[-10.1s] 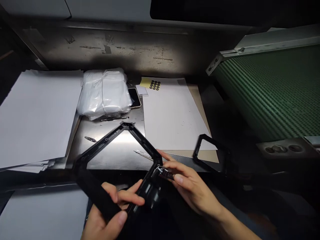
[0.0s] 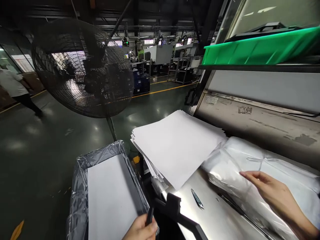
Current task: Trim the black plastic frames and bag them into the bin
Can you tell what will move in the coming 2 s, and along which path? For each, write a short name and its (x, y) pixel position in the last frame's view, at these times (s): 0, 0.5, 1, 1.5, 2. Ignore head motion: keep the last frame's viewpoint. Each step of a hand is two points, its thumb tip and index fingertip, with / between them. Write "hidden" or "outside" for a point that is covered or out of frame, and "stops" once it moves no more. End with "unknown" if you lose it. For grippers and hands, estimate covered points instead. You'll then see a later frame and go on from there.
black plastic frame: (173, 223) outside outside outside outside
clear plastic bag: (235, 170) (210, 235) outside outside outside
left hand: (156, 219)/(154, 227) outside (147, 228)/(148, 233) outside outside/(127, 238)
right hand: (244, 172)/(245, 176) outside outside outside outside

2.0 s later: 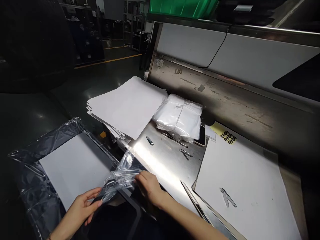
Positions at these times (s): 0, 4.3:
right hand: (137, 183)/(136, 187) outside

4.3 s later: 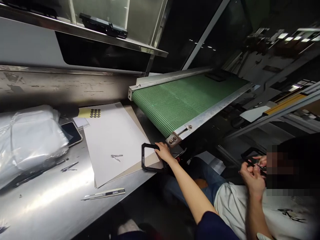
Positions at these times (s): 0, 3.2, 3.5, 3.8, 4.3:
right hand: (156, 147)/(156, 143) outside unknown

